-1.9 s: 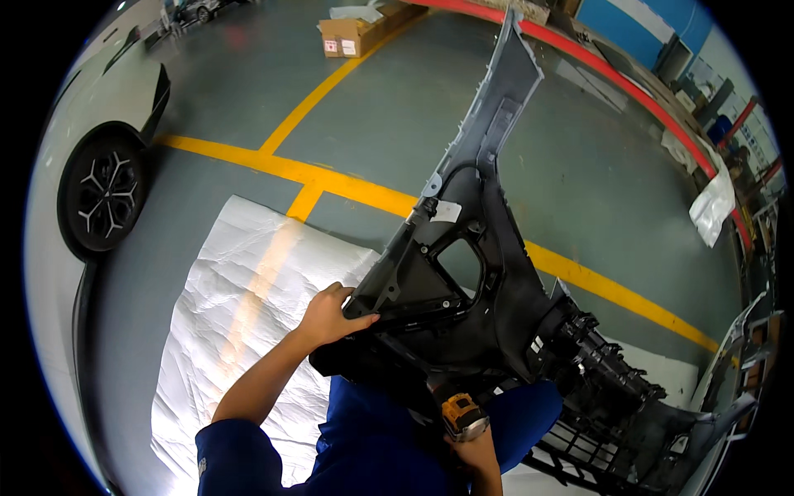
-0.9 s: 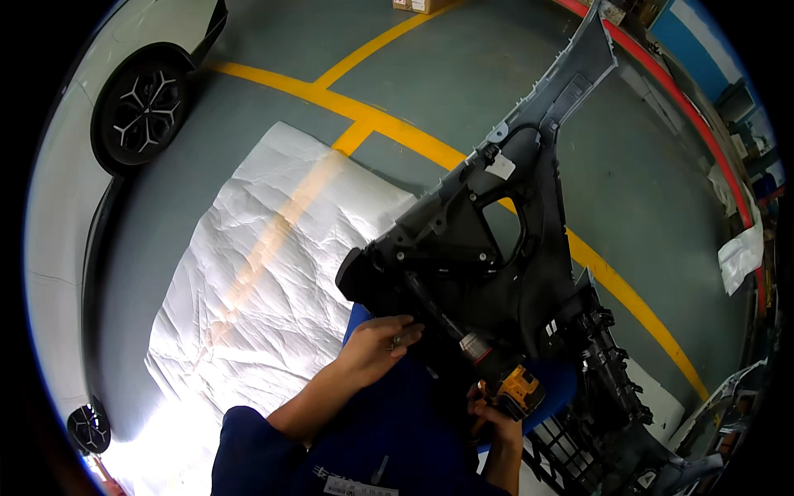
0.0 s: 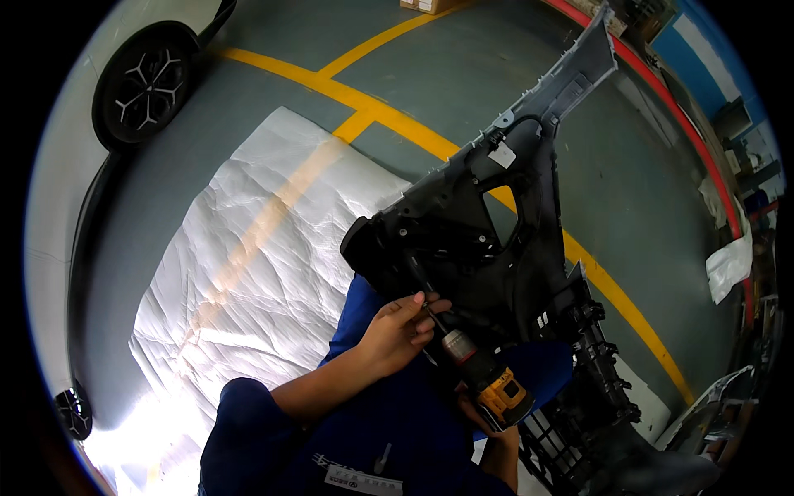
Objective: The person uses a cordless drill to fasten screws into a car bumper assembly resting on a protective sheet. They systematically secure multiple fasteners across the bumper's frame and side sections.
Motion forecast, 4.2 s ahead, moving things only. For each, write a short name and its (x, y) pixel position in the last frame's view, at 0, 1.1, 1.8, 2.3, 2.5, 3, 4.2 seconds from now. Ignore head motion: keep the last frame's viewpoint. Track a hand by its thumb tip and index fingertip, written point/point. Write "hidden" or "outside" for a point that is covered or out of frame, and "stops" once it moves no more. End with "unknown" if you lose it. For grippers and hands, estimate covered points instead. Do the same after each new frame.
yellow and black cordless drill: (494, 387) (391, 107) (377, 138) (372, 140) (374, 141) (361, 142) (370, 145)
car bumper assembly: (527, 283) (502, 267) (514, 284) (509, 286) stops
small metal screw: (424, 306) (395, 194) (409, 204) (406, 205) (405, 205) (374, 176) (381, 186)
left hand: (418, 293)/(434, 295) (389, 191)/(395, 204) (404, 205)/(409, 210) (402, 207)/(404, 209) (404, 208)/(403, 209) (410, 233)/(394, 218) (406, 234)/(394, 221)
right hand: (461, 404)/(468, 381) (399, 95)/(417, 92) (402, 118)/(387, 103) (403, 118)/(383, 103) (405, 120)/(385, 105) (393, 123)/(380, 110) (399, 126)/(388, 115)

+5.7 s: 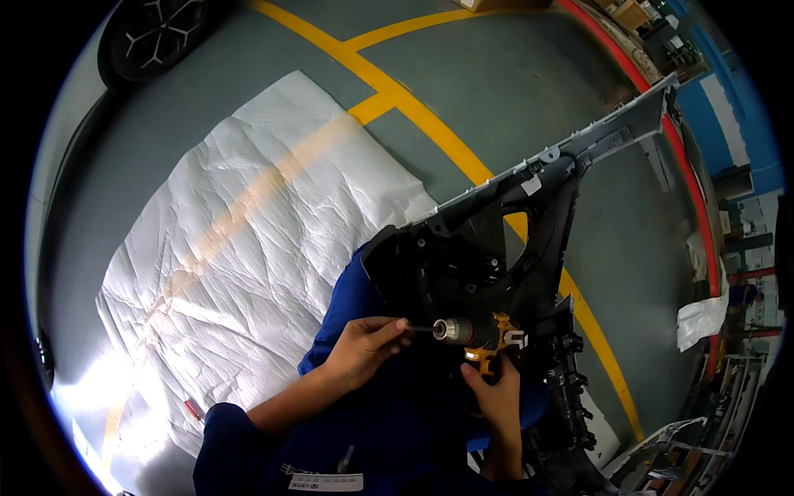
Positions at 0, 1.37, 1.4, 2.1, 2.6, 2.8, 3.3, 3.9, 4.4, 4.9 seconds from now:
yellow and black cordless drill: (493, 337) (501, 362) (503, 360) (557, 93) (503, 89) (500, 90) (493, 92) (480, 106) stops
car bumper assembly: (531, 295) (531, 295) (531, 295) (525, 304) (526, 312) (526, 311) (529, 310) stops
small metal screw: (408, 327) (421, 339) (423, 339) (500, 158) (519, 172) (519, 173) (518, 155) (516, 168) stops
left hand: (399, 318)/(409, 324) (414, 337)/(419, 329) (416, 338)/(422, 329) (500, 162)/(500, 162) (521, 170)/(517, 173) (521, 172)/(514, 177) (523, 191)/(511, 175) (518, 194)/(508, 178) stops
right hand: (464, 365)/(478, 357) (471, 386)/(491, 384) (474, 384)/(493, 380) (581, 121)/(598, 102) (541, 95)/(536, 76) (537, 95)/(533, 78) (529, 97)/(524, 82) (514, 101)/(506, 95) (516, 104)/(502, 92) (519, 106)/(507, 91)

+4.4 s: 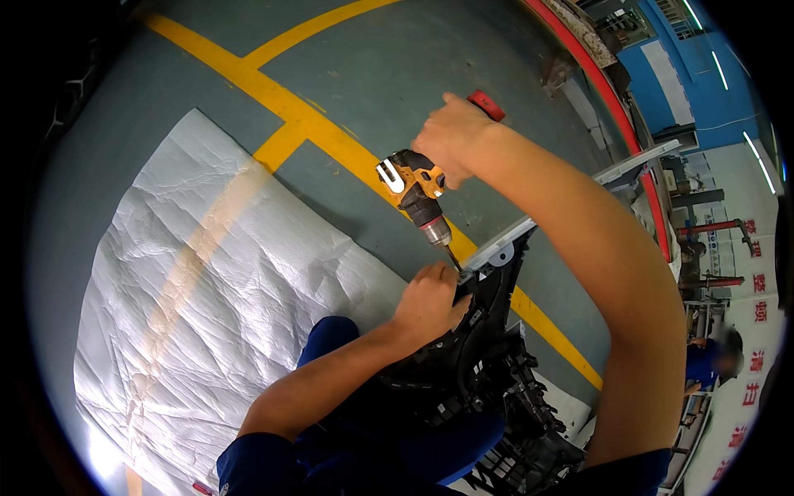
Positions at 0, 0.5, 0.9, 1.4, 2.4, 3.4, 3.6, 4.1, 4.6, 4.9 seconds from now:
yellow and black cordless drill: (412, 182) (417, 180) (424, 180) (411, 189) (552, 226) (367, 487) hidden hidden hidden hidden
car bumper assembly: (484, 360) (483, 359) (480, 358) (479, 358) (488, 368) (478, 374) (476, 353) (471, 345) (468, 344) (462, 344)
left hand: (464, 295)/(451, 283) (463, 296)/(449, 282) (464, 299)/(449, 283) (464, 297)/(451, 284) (459, 291)/(451, 267) (448, 267)/(445, 278) (452, 275)/(449, 287) (458, 299)/(452, 306) (469, 300)/(463, 303) (468, 302)/(462, 304)
right hand: (462, 179)/(442, 157) (465, 181)/(449, 155) (471, 184)/(456, 161) (459, 189)/(437, 162) (564, 310)/(597, 270) (393, 495)/(387, 495) (501, 465)/(488, 467) (496, 335)/(477, 342) (496, 338)/(478, 345) (506, 343)/(486, 352)

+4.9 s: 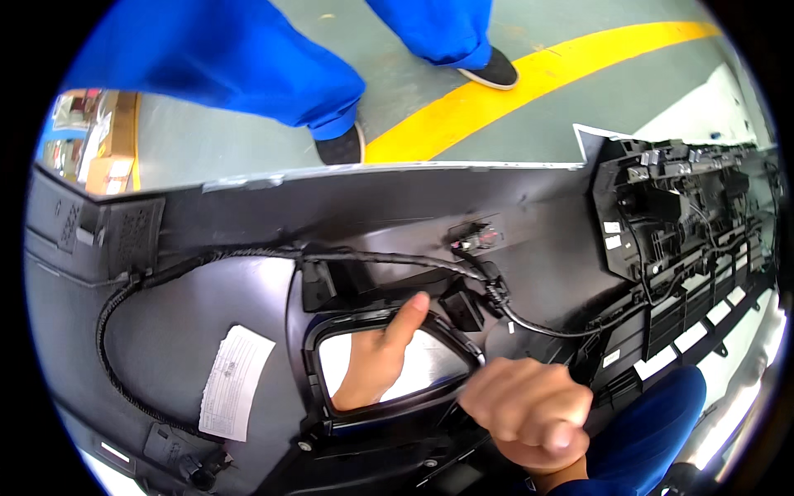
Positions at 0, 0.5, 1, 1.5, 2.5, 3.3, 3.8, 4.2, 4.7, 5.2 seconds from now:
yellow and black cordless drill: hidden hidden hidden hidden hidden hidden (700, 470) outside outside outside
car bumper assembly: (533, 285) (556, 268) (556, 277) (539, 280) (593, 349) stops
handful of metal screws: hidden hidden hidden hidden hidden hidden outside outside outside (515, 494)
left hand: (419, 296)/(423, 303) (417, 296)/(421, 292) (292, 356)/(312, 351) (298, 466)/(311, 463) unknown
right hand: (523, 394)/(512, 407) (469, 341)/(490, 362) (351, 302)/(398, 321) (660, 387)/(666, 386) (671, 369)/(676, 355) (691, 403)/(699, 385) (668, 484)/(686, 467) outside outside outside

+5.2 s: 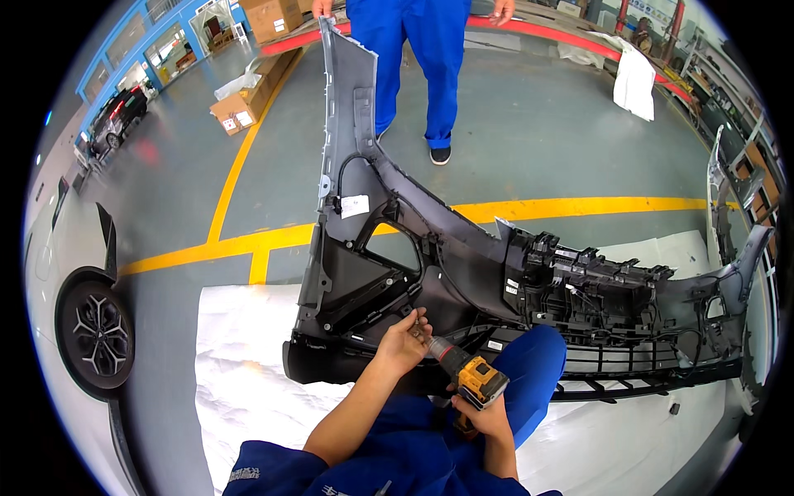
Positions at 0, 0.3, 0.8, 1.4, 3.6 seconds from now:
yellow and black cordless drill: (475, 377) (478, 375) (482, 375) (481, 372) (445, 220)
handful of metal screws: (418, 331) (422, 328) (426, 326) (432, 321) hidden
left hand: (413, 312)/(421, 313) (417, 310)/(423, 311) (421, 309)/(427, 309) (426, 304)/(435, 304) (441, 254)/(441, 261)
right hand: (455, 399)/(460, 379) (457, 395)/(462, 377) (460, 391)/(465, 375) (461, 386)/(467, 370) (448, 243)/(449, 233)

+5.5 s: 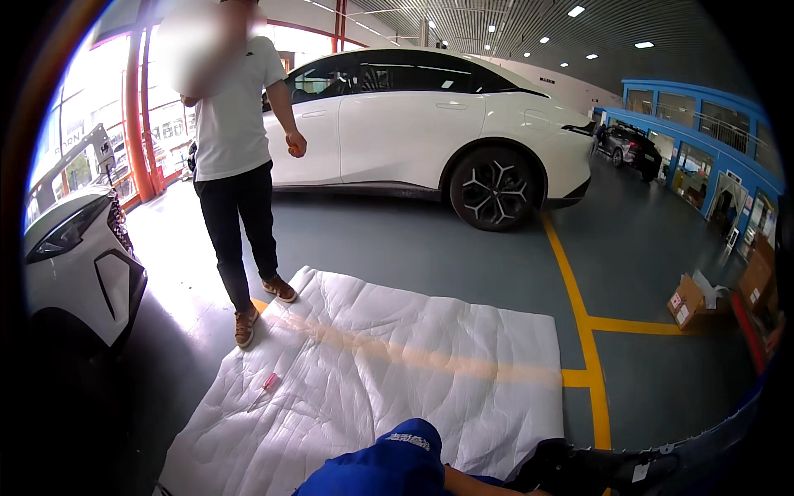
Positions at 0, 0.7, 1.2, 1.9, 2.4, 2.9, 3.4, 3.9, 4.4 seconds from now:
yellow and black cordless drill: hidden outside outside (665, 480) (661, 485) (658, 486) (655, 488) outside hidden
car bumper assembly: (658, 469) outside outside outside outside outside outside outside outside
left hand: outside outside outside (615, 494)/outside (617, 491)/outside (616, 493)/outside (616, 492)/outside (617, 491)/outside outside
right hand: outside outside outside (650, 491)/(652, 490) outside outside outside outside outside

